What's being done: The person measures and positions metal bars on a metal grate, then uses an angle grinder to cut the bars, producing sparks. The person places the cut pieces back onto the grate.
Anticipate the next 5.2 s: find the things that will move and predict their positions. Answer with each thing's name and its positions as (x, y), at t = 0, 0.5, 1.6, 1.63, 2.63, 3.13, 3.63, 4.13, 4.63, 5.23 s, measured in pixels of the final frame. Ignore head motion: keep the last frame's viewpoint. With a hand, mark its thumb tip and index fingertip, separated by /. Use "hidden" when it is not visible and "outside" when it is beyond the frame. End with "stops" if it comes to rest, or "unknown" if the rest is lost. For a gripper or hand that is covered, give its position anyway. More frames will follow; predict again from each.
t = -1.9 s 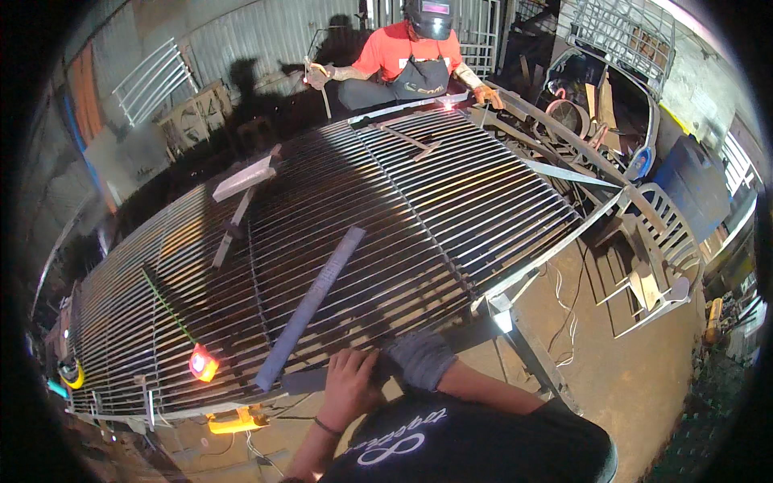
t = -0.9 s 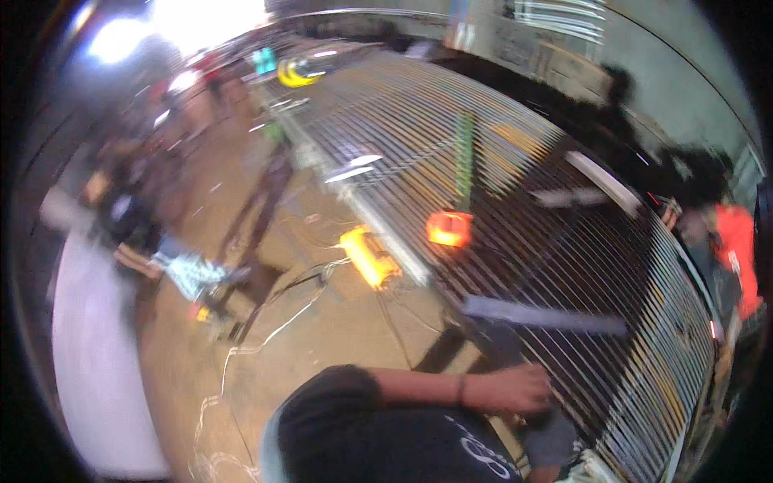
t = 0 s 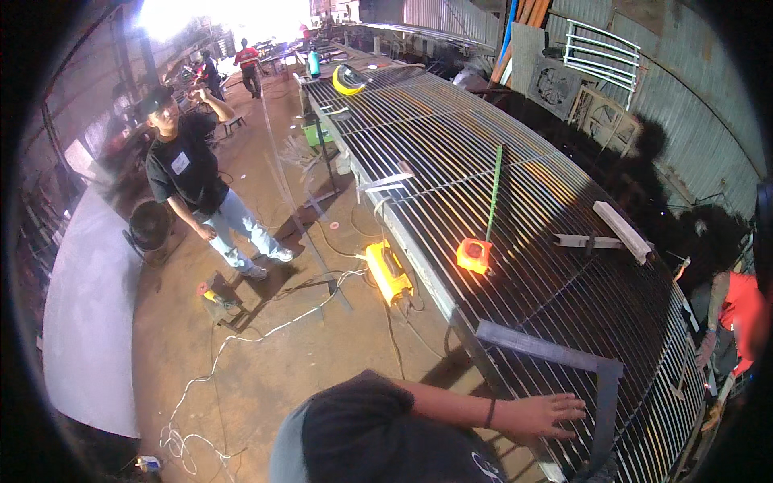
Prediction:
flat steel bar: (603, 444) (623, 463) (653, 436) (653, 436) (654, 418) hidden hidden hidden hidden hidden
left hand: (538, 448)/(572, 434) (532, 420)/(551, 403) (536, 403)/(547, 388) (536, 403)/(547, 389) (548, 414)/(550, 397) (550, 414)/(551, 401) (545, 412)/(551, 396) (535, 401)/(543, 388) (533, 409)/(545, 392) (534, 407)/(544, 393)
right hand: (553, 436)/(570, 420) (613, 467)/(623, 463) (635, 424)/(642, 425) (635, 423)/(642, 425) (641, 409)/(646, 409) (599, 430)/(612, 418) (550, 412)/(562, 408) (537, 401)/(558, 395) (537, 405)/(556, 400) (537, 405)/(555, 402)

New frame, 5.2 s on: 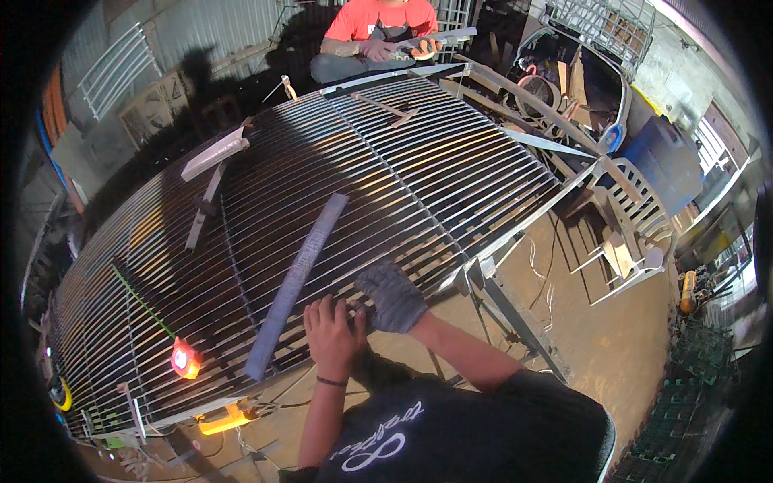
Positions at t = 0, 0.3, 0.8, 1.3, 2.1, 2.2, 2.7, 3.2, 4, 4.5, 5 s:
left hand: (357, 313)/(342, 301) (361, 314)/(343, 302) (298, 291)/(287, 281) (300, 306)/(290, 285) (348, 330)/(339, 319) (349, 330)/(340, 319) (350, 338)/(342, 328) (356, 339)/(346, 330) stops
right hand: (357, 307)/(360, 282) (359, 307)/(362, 283) (357, 301)/(363, 283) (357, 303)/(362, 287) stops

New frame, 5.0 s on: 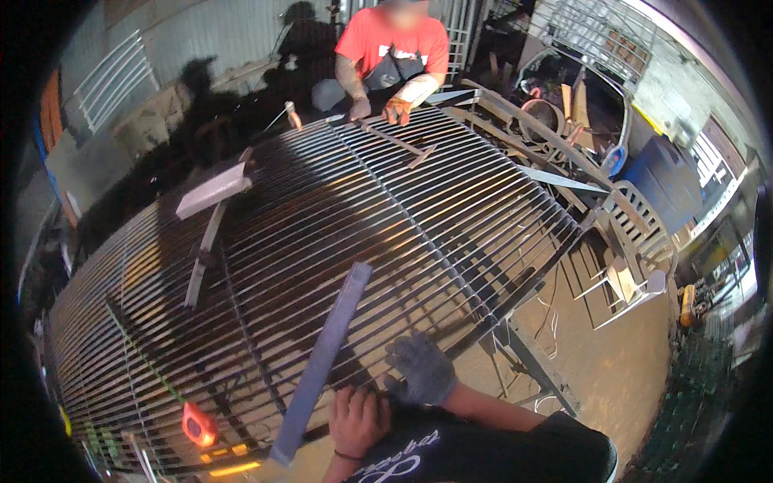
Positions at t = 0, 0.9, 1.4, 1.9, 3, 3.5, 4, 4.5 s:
bluish flat steel bar: (321, 360) (313, 363) (312, 358) (331, 310) (292, 241) (282, 268) (280, 279) (277, 288)
left hand: (382, 401)/(372, 395) (324, 357)/(319, 348) (319, 343)/(313, 330) (336, 311)/(332, 289) (323, 240)/(316, 240) (319, 270)/(306, 275) (319, 289)/(304, 292) (310, 295)/(302, 298)
right hand: (384, 379)/(390, 358) (383, 365)/(388, 349) stops

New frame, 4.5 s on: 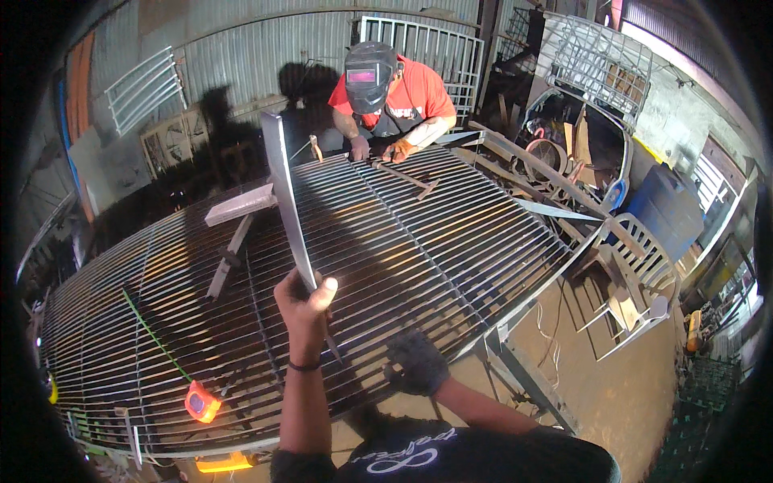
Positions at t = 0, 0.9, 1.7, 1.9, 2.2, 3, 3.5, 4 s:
bluish flat steel bar: (303, 266) (305, 263) (309, 260) (304, 259) (290, 262) (275, 268) (279, 263) (277, 257)
left hand: (327, 277)/(320, 283) (335, 280)/(326, 291) (339, 274)/(329, 286) (334, 276)/(326, 288) (324, 283)/(318, 290) stops

